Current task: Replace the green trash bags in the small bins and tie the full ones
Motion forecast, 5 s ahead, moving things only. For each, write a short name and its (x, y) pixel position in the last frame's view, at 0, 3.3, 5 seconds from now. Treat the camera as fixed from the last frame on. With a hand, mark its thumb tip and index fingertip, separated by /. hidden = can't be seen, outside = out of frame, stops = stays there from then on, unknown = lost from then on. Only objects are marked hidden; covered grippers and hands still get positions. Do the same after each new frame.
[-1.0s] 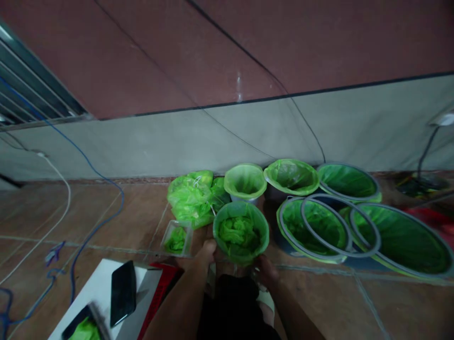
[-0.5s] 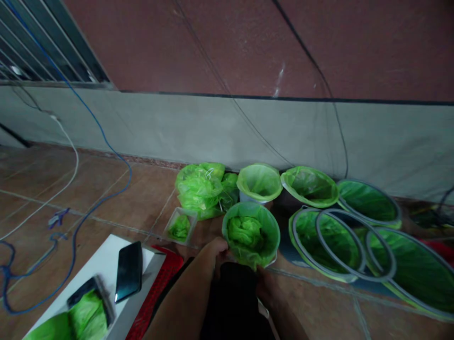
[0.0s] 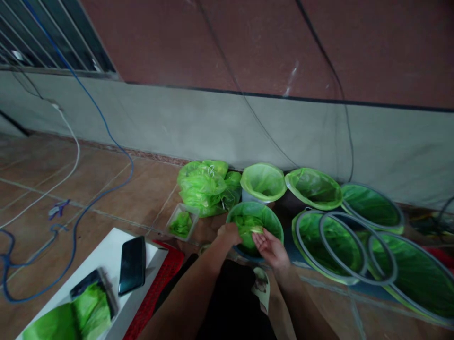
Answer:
green drawstring trash bag with crumpled plastic inside: (249, 230) (258, 224) (266, 230)
left hand: (246, 241)/(240, 234) (228, 198)/(225, 186) unknown
right hand: (261, 230)/(263, 230) (287, 223)/(290, 213) (302, 215)/(299, 210)

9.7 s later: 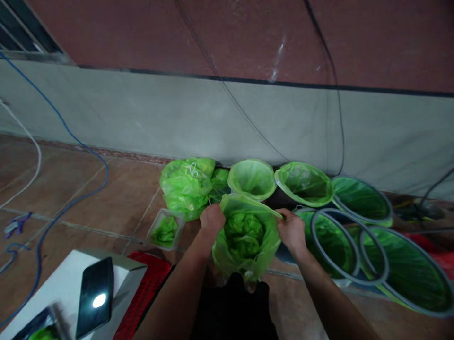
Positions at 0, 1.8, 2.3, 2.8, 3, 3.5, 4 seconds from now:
green drawstring trash bag with crumpled plastic inside: (246, 238) (253, 229) (249, 231) (251, 227) (251, 231) (252, 235) (255, 230)
left hand: (218, 214)/(218, 214) (226, 220)/(220, 215) (210, 215)/(212, 217) unknown

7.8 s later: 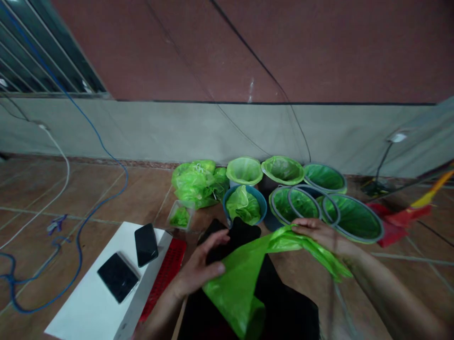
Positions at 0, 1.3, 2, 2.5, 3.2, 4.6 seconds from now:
roll of green trash bags: (245, 279) (260, 292) (249, 284) (260, 277) (252, 278) (250, 293)
left hand: (227, 268)/(230, 234) (229, 313)/(220, 285) (218, 255)/(221, 241) (227, 256)/(239, 240) (235, 261)/(237, 250) (226, 261)/(230, 247)
right hand: (289, 228)/(290, 234) (241, 309)/(227, 262) (243, 277)/(236, 240) (270, 247)/(262, 242) (236, 256)/(240, 259) (242, 283)/(251, 280)

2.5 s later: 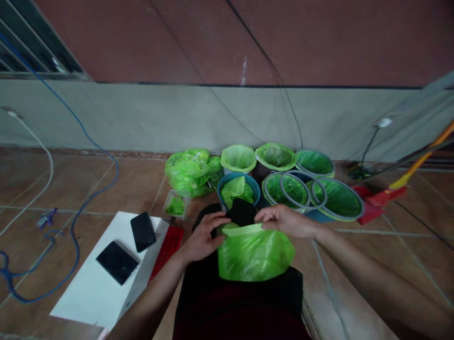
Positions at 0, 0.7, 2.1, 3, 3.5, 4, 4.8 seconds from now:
roll of green trash bags: (252, 253) (244, 255) (243, 268) (243, 265) (235, 267) (233, 268) (233, 264)
left hand: (222, 237)/(233, 222) (229, 240)/(231, 232) (221, 241)/(225, 229) (226, 240)/(231, 231) (212, 249)/(222, 245) (218, 258)/(227, 256) (225, 250)/(227, 254)
right hand: (262, 227)/(254, 223) (230, 237)/(234, 239) (236, 260)/(244, 257) (242, 258)/(251, 261) (229, 251)/(237, 255) (232, 254)/(231, 257) (229, 248)/(231, 255)

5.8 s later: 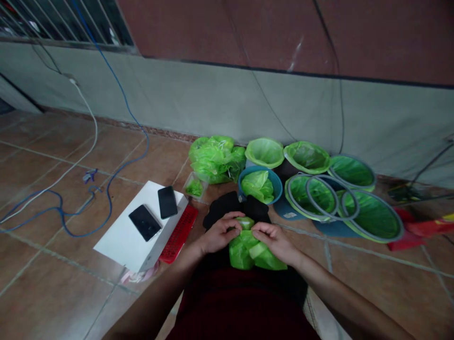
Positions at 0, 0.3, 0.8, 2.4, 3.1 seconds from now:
left hand: (243, 232)/(242, 236) (242, 232)/(243, 236) (244, 235)/(244, 238) (249, 226)/(251, 221) (244, 231)/(247, 217)
right hand: (252, 233)/(252, 239) (250, 231)/(250, 238) (245, 236)/(246, 240) (263, 253)/(271, 257) unknown

